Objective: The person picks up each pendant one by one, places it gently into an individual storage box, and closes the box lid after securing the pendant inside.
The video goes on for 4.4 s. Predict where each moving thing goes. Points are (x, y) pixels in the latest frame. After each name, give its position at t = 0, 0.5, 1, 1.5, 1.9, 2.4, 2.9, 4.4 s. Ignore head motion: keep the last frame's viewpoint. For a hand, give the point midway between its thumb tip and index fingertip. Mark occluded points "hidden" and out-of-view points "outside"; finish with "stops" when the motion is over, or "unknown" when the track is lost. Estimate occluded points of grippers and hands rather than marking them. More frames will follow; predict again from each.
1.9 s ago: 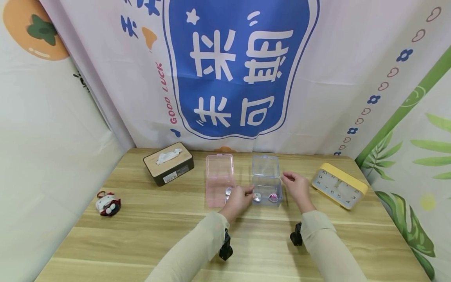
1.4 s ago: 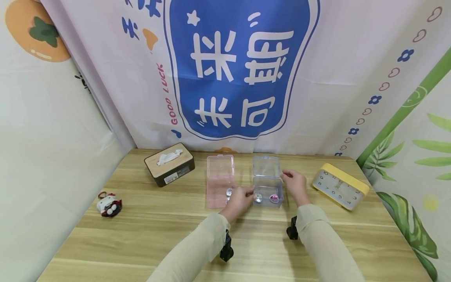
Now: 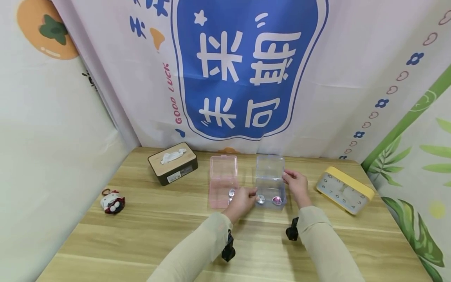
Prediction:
right hand: (278, 172) (280, 170) (282, 170) (281, 175) (280, 180) (279, 185) (279, 188) (281, 190)

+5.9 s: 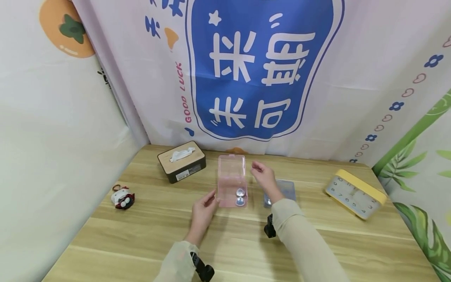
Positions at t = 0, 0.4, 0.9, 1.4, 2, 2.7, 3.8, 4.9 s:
right hand: (245, 165) (241, 167) (238, 168) (238, 168) (237, 170) (238, 173) (239, 184) (240, 192)

